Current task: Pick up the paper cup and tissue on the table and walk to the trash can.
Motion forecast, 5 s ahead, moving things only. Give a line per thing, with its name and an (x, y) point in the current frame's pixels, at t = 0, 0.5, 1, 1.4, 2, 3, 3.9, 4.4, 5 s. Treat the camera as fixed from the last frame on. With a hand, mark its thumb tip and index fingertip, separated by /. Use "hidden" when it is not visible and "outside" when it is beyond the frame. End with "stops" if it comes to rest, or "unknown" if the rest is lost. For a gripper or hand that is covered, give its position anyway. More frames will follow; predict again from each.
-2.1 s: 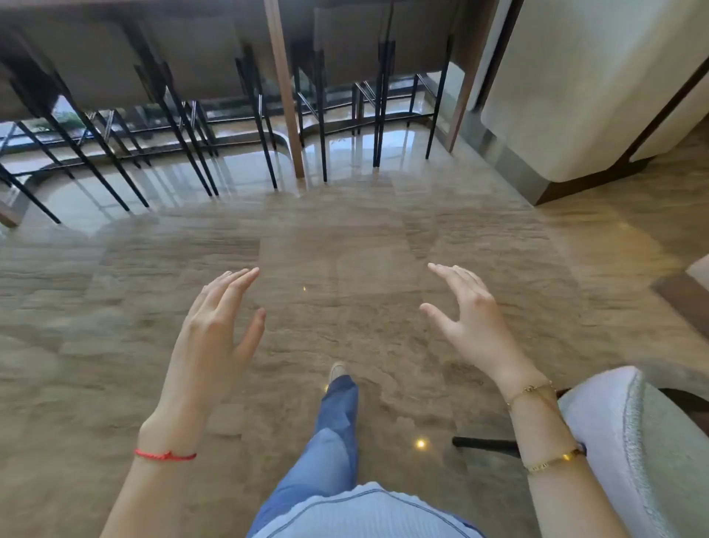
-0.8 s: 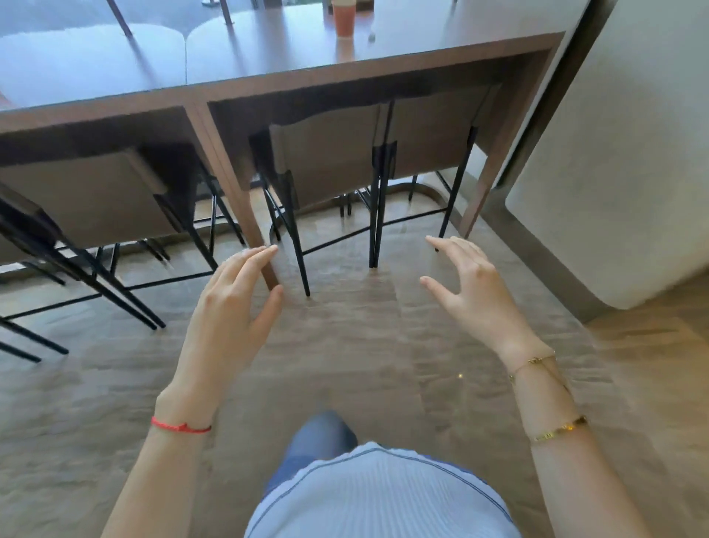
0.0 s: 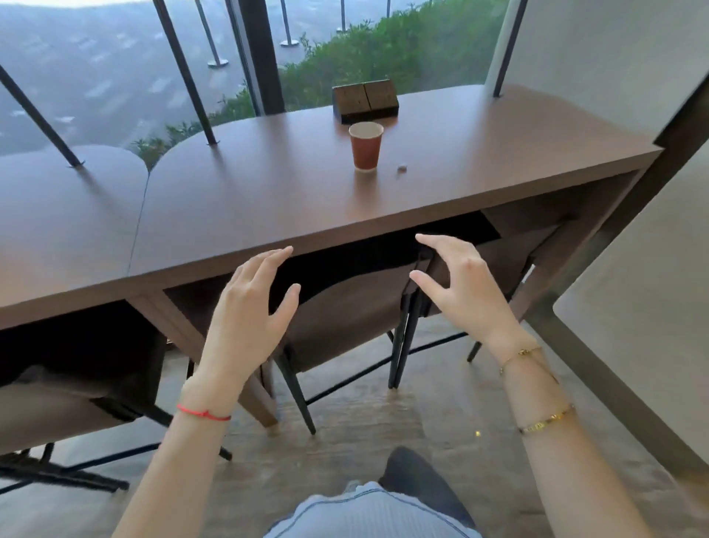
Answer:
red paper cup: (366, 146) (366, 146) (364, 145) (356, 149) (295, 235) hidden hidden hidden hidden
small white tissue wad: (402, 169) (402, 169) (401, 166) (399, 165) (341, 214) outside hidden hidden hidden
left hand: (297, 285)/(289, 245) (360, 174)/(333, 141) (379, 158)/(340, 127) (372, 161)/(347, 138) (329, 245)/(281, 229) unknown
right hand: (414, 273)/(419, 236) (416, 165)/(417, 148) (405, 161)/(400, 161) (403, 159)/(402, 161) (347, 208)/(344, 209) outside unknown

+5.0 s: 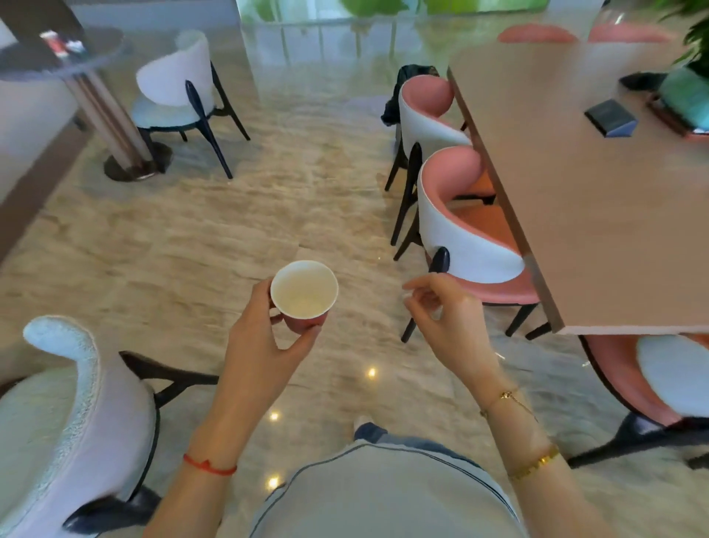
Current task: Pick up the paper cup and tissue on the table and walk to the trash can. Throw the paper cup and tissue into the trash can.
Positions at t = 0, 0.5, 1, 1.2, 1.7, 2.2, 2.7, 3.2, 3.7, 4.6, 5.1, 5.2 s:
red paper cup: (304, 295) (306, 138) (304, 43) (313, 34) outside outside outside (419, 15) (416, 19) hidden hidden hidden
small white tissue wad: (408, 293) (370, 148) (351, 58) (353, 49) (366, 2) outside outside (420, 30) hidden hidden hidden hidden
left hand: (323, 329)/(293, 282) (319, 153)/(299, 125) (311, 54)/(299, 31) (319, 44)/(309, 22) outside outside outside (418, 15)/(419, 12) (409, 17)/(414, 14) outside outside outside
right hand: (409, 301)/(407, 290) (369, 141)/(368, 140) (350, 49)/(350, 48) (353, 39)/(353, 39) outside outside outside (429, 27)/(430, 30) (427, 17)/(431, 20) outside (384, 5)/(392, 4) (378, 7)/(386, 6)

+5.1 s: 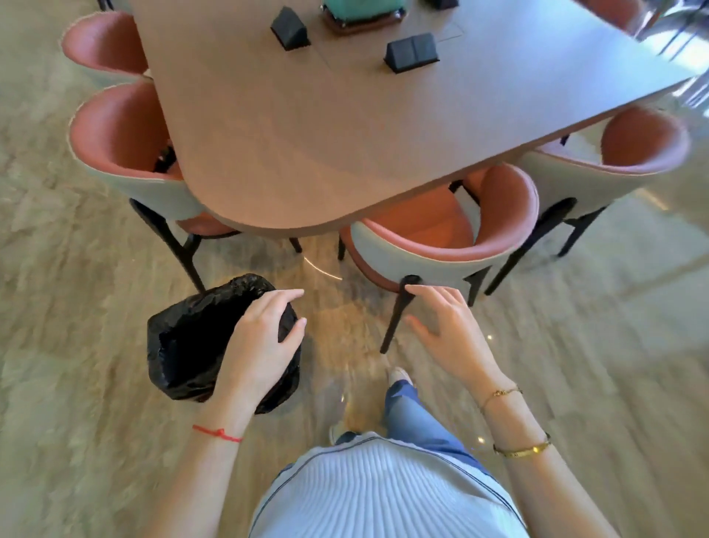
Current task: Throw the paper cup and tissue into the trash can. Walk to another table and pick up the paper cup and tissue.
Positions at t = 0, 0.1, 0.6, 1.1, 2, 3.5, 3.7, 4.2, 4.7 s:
left hand: (302, 320)/(302, 292) (344, 307)/(346, 281) (604, 269)/(615, 246) outside outside outside outside outside outside
right hand: (408, 318)/(409, 288) (447, 319)/(450, 290) (708, 335)/outside outside outside outside outside outside outside

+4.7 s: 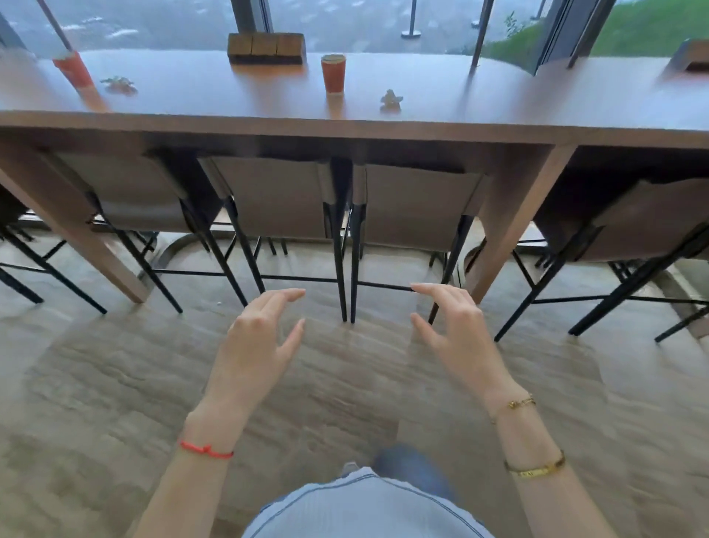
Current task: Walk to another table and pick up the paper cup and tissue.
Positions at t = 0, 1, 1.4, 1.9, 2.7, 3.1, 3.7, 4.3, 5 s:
red paper cup: (333, 73) (333, 73) (333, 73) (333, 82) (315, 96) (273, 141) (219, 307) outside hidden
crumpled white tissue: (391, 100) (391, 100) (391, 100) (387, 95) (371, 102) (330, 127) (256, 237) outside hidden
left hand: (302, 323)/(303, 293) (330, 98)/(325, 81) (330, 90)/(317, 68) (340, 83)/(316, 54) (326, 99)/(306, 72) (294, 141)/(264, 119) (258, 298)/(203, 309) outside unknown
right hand: (412, 315)/(413, 285) (392, 96)/(393, 79) (386, 93)/(387, 83) (383, 91)/(386, 80) (367, 100)/(372, 88) (327, 128)/(328, 115) (258, 246)/(246, 233) outside unknown

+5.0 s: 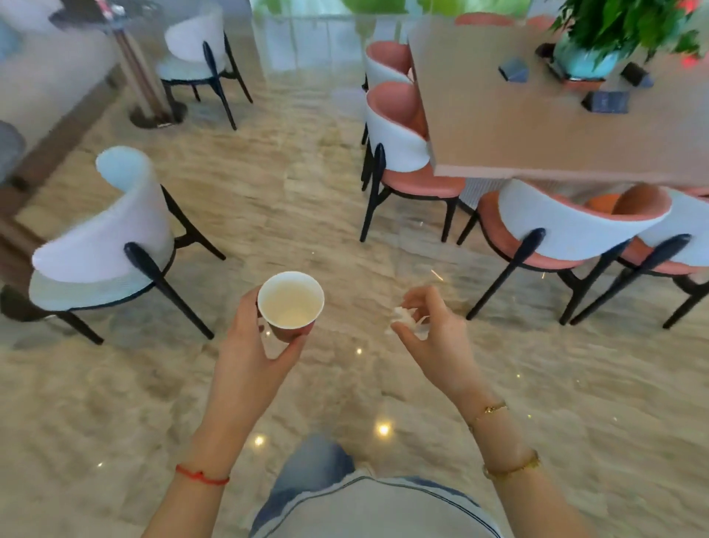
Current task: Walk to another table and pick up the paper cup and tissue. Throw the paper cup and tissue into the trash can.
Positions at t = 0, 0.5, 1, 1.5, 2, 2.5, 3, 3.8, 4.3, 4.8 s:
red paper cup: (291, 305) (249, 166) (247, 89) (260, 26) outside outside outside outside outside (395, 0)
crumpled white tissue: (404, 319) (329, 180) (307, 103) (308, 41) (301, 16) outside outside outside outside (400, 5)
left hand: (309, 337)/(275, 290) (263, 181)/(235, 155) (254, 100)/(237, 78) (267, 35)/(254, 17) (267, 4)/outside outside outside outside outside outside
right hand: (394, 325)/(406, 304) (322, 183)/(328, 166) (301, 106)/(307, 93) (303, 43)/(306, 32) (296, 17)/(299, 9) outside outside outside outside (399, 2)/(403, 3)

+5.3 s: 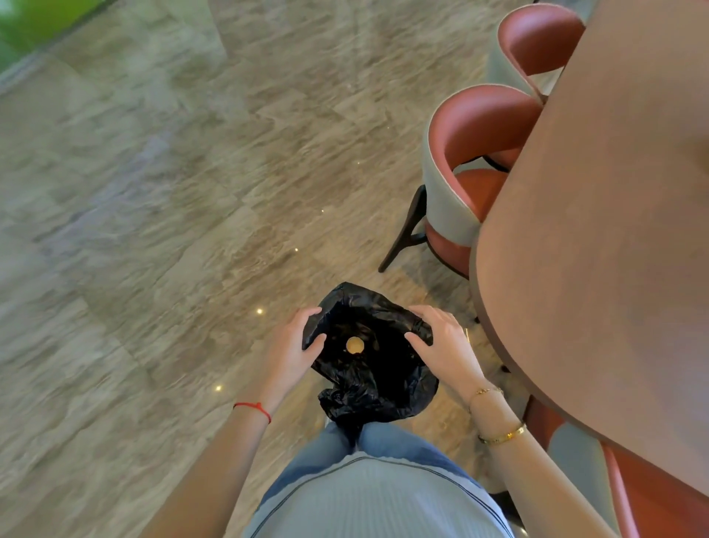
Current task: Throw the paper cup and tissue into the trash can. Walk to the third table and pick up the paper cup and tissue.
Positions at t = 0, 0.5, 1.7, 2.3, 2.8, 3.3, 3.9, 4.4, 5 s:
left hand: (326, 334)/(321, 307) (326, 349)/(326, 320) outside unknown
right hand: (408, 331)/(411, 306) (436, 355)/(442, 327) outside unknown

